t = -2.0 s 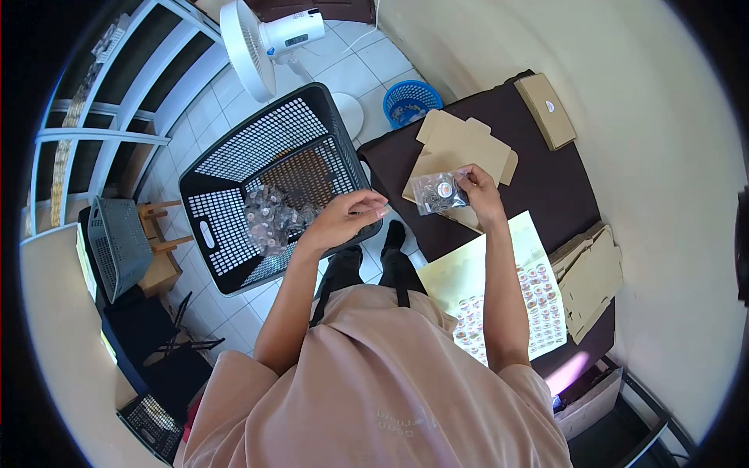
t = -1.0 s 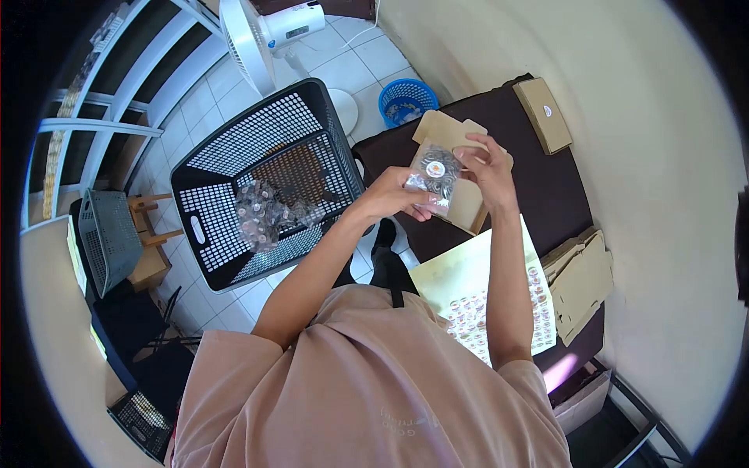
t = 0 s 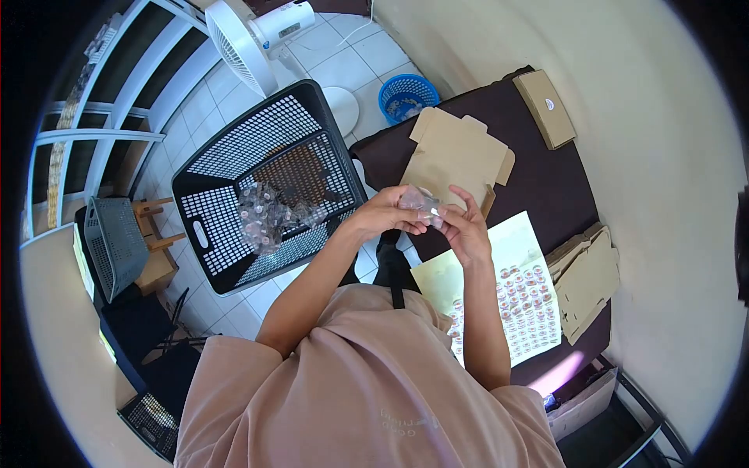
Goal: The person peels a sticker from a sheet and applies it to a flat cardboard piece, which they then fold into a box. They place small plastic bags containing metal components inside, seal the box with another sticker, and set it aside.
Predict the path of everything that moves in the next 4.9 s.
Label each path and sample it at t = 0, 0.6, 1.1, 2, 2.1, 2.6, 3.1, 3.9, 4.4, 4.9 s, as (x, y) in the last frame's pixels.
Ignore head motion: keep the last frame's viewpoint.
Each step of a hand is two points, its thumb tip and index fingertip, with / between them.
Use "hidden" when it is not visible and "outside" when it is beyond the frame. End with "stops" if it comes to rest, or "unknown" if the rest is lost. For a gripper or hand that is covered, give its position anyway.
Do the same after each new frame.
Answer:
small clear plastic bag of metal parts: (423, 207) (425, 191) (424, 188) (427, 177) (424, 178) (431, 178) (460, 178) (440, 184) (435, 179) (421, 185)
left hand: (426, 215)/(427, 199) (423, 195)/(426, 190) (421, 190)/(422, 189) (316, 221)/(313, 211) (299, 232)/(296, 224) (282, 234)/(280, 227) (277, 232)/(276, 225) (247, 232)/(246, 229) (295, 218)/(294, 208) (312, 212)/(310, 202)
right hand: (440, 210)/(448, 193) (435, 198)/(455, 179) (432, 191)/(440, 177) (430, 178)/(436, 158) (423, 190)/(425, 161) (424, 189)/(429, 156) (457, 174)/(479, 175) (416, 186)/(422, 174) (409, 191)/(405, 182) (399, 190)/(397, 182)

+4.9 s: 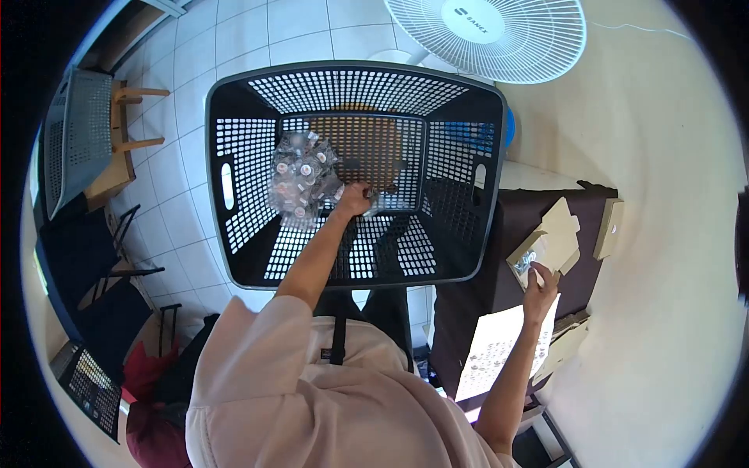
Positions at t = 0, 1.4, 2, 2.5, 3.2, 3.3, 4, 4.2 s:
small clear plastic bag of metal parts: (367, 200) (526, 311) (550, 295) (541, 273) stops
small clear plastic bag of metal parts: hidden hidden hidden hidden hidden hidden (334, 196) (353, 203)
left hand: (365, 198)/(366, 185) (526, 313)/(523, 300) (522, 310)/(525, 299) (523, 283)/(529, 273) (348, 213)/(348, 206) (325, 206)/(324, 201) (328, 193)/(328, 191) (349, 209)/(347, 207)
right hand: (532, 271)/(532, 262) (520, 315)/(518, 309) (550, 295)/(547, 292) (544, 271)/(551, 270) (540, 280)/(555, 277) (547, 289)/(561, 287) (519, 299)/(527, 287) (506, 303)/(511, 295)

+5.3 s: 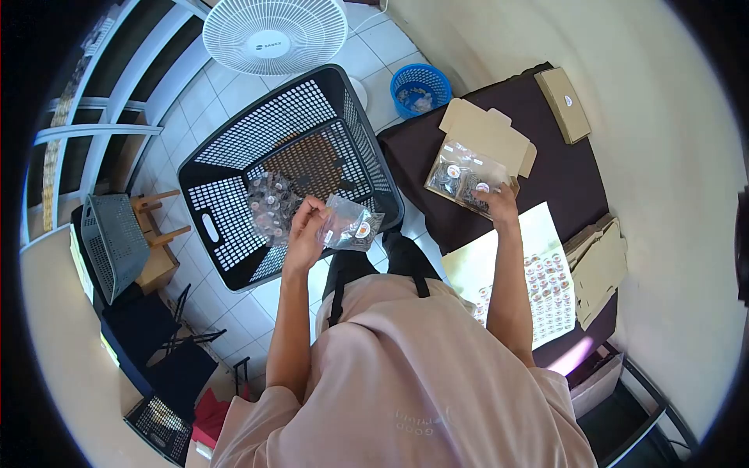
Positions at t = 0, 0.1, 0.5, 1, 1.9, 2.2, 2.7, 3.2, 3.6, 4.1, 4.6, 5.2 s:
small clear plastic bag of metal parts: (351, 225) (355, 225) (370, 219) (419, 219) (505, 194) (505, 194) (503, 193) (502, 196) (500, 201) (495, 196) stops
left hand: (325, 212)/(323, 212) (327, 212)/(325, 212) (336, 196)/(339, 197) (406, 197)/(401, 186) (481, 200)/(486, 186) (475, 199)/(484, 188) (471, 200)/(481, 188) (484, 224)/(494, 209) (483, 230)/(491, 212) (345, 228)/(347, 214) (270, 211)/(268, 216) (252, 203)/(255, 199)
right hand: (472, 190)/(484, 177) (471, 190)/(482, 178) (472, 189)/(496, 185) (425, 222)/(423, 217) (510, 196)/(509, 192) (513, 198)/(530, 184) (499, 201)/(500, 188) (500, 195)/(497, 184) (503, 194)/(504, 181) (497, 194)/(503, 181) (493, 219)/(499, 213) (376, 246)/(382, 237)

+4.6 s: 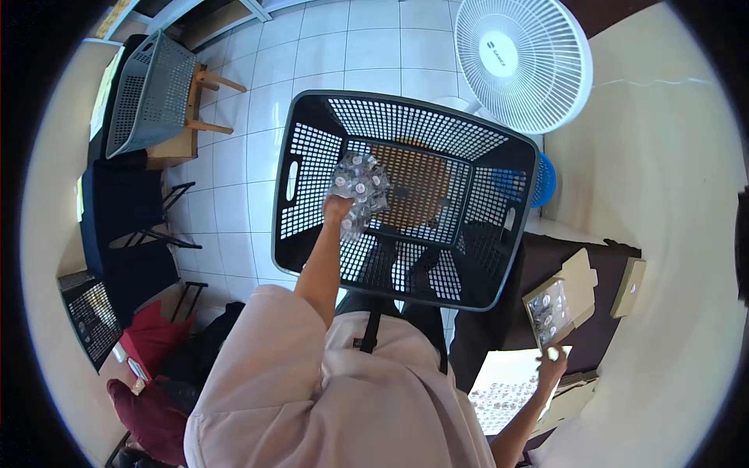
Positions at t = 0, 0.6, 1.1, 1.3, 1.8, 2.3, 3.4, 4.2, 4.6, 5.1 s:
small clear plastic bag of metal parts: hidden (364, 189) (473, 276) (502, 301) (533, 319) (545, 297) (551, 309) (550, 303) (548, 301) (542, 300)
left hand: (352, 198)/(345, 200) (354, 188)/(358, 185) (456, 275)/(463, 265) (485, 311)/(485, 313) (506, 353)/(507, 346) (533, 331)/(542, 321) (528, 319)/(540, 309) (542, 312)/(549, 303) (527, 322)/(537, 314) (451, 270)/(460, 259)
right hand: (545, 347)/(550, 345) (475, 333)/(482, 327) (490, 285)/(493, 280) (510, 309)/(521, 298) (547, 326)/(555, 314) (556, 294)/(563, 281) (555, 311)/(561, 301) (555, 297)/(565, 287) (556, 295)/(566, 286) (553, 292)/(560, 283)

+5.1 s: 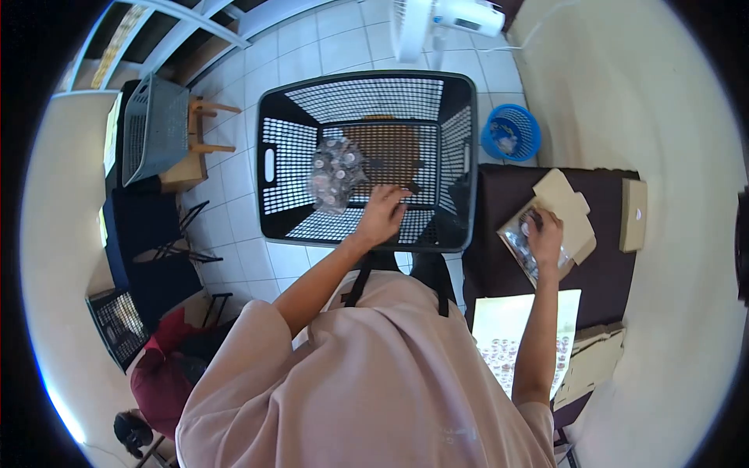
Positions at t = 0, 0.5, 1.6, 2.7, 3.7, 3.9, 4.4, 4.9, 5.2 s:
small clear plastic bag of metal parts: hidden hidden (338, 181) (558, 255) (547, 259) (546, 258) (543, 258) (541, 252) (543, 249)
left hand: (403, 206)/(408, 193) (334, 183)/(330, 173) (330, 177)/(326, 177) (481, 268)/(482, 260) (502, 255)/(506, 245) (512, 253)/(522, 243) (521, 247)/(539, 239) (506, 242)/(525, 230) (419, 215)/(427, 199)
right hand: (530, 220)/(537, 209) (529, 268)/(540, 261) (401, 227)/(412, 212) (570, 265)/(579, 256) (550, 262)/(557, 250) (548, 262)/(556, 250) (547, 259)/(555, 247) (549, 250)/(555, 239) (543, 251)/(552, 239)

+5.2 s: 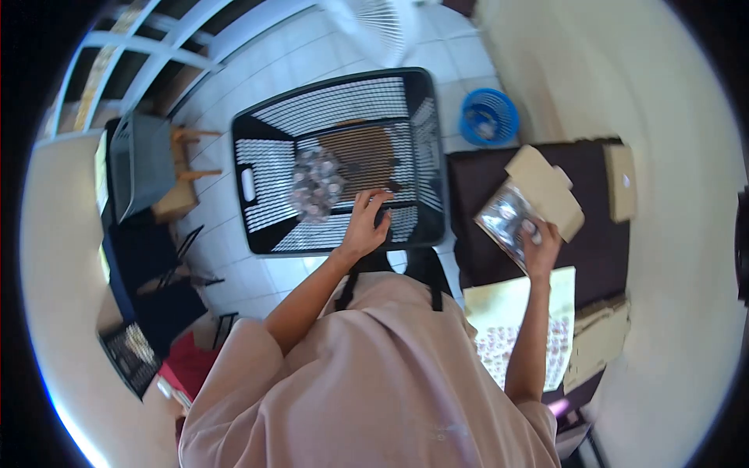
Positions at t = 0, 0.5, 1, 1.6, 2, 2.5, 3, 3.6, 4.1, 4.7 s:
small clear plastic bag of metal parts: hidden hidden (294, 194) (347, 195) (451, 241) (546, 260) (538, 253) stops
left hand: (388, 214)/(393, 196) (306, 207)/(301, 205) (295, 198)/(294, 199) (325, 195)/(327, 178) (423, 237)/(424, 237) (462, 254)/(463, 248) (520, 242)/(538, 229) (515, 248)/(533, 239) (509, 278)/(517, 266) (517, 213)/(522, 206)
right hand: (525, 233)/(533, 219) (515, 243)/(525, 229) (485, 256)/(498, 247) (360, 208)/(371, 188) (464, 250)/(470, 240) (555, 266)/(563, 254) (547, 258)/(554, 240) (546, 255)/(549, 237) (551, 242)/(550, 233) (546, 243)/(546, 237)

